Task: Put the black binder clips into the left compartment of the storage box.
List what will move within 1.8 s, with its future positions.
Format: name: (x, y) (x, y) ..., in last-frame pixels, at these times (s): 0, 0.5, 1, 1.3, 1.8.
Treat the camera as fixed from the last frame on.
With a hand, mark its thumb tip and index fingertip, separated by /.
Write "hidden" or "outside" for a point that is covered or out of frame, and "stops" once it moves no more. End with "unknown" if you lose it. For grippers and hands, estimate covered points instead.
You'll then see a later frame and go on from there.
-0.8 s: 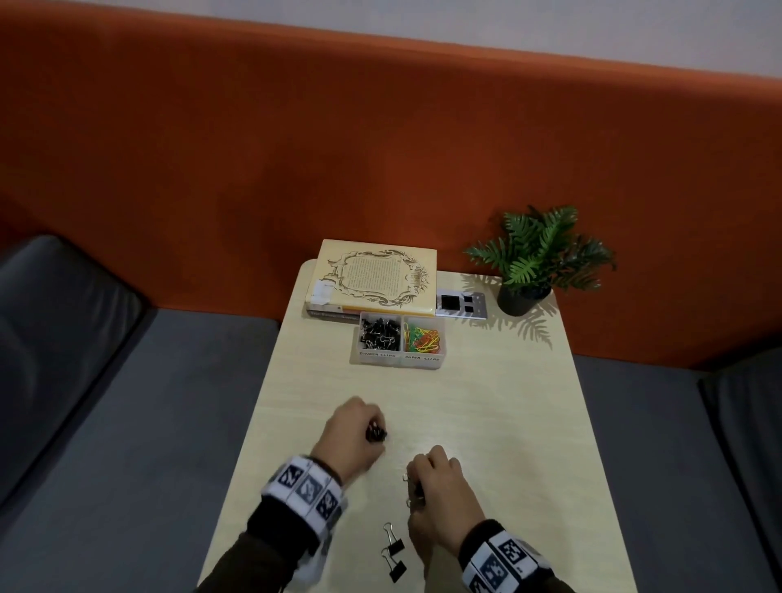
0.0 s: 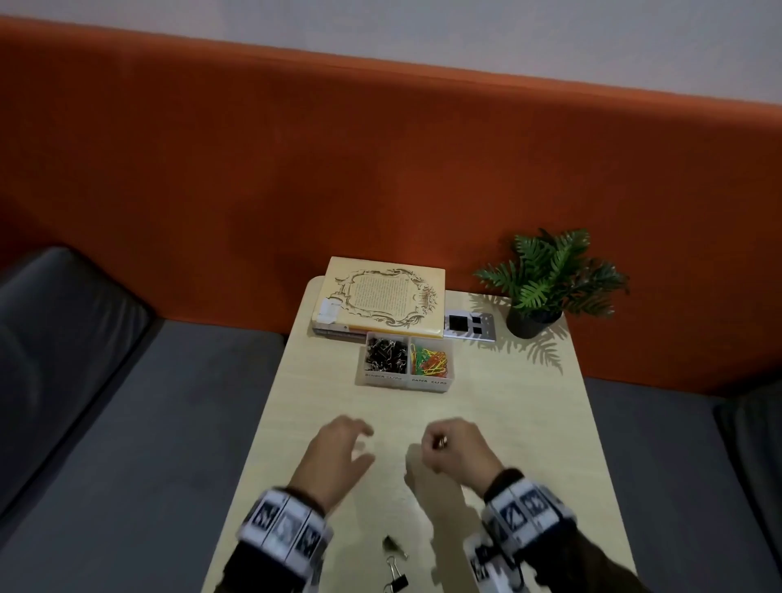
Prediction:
black binder clip: (392, 545) (392, 545) (361, 588) (355, 527) hidden
black binder clip: (397, 580) (397, 580) outside (414, 562) hidden
left hand: (374, 448)/(376, 426) (343, 548)/(351, 516) (366, 592)/(368, 572) (358, 527)/(361, 517) (382, 353)/(387, 348)
right hand: (430, 456)/(428, 464) (383, 343)/(378, 335) outside/(379, 577) (426, 563)/(414, 559) (430, 538)/(428, 535)

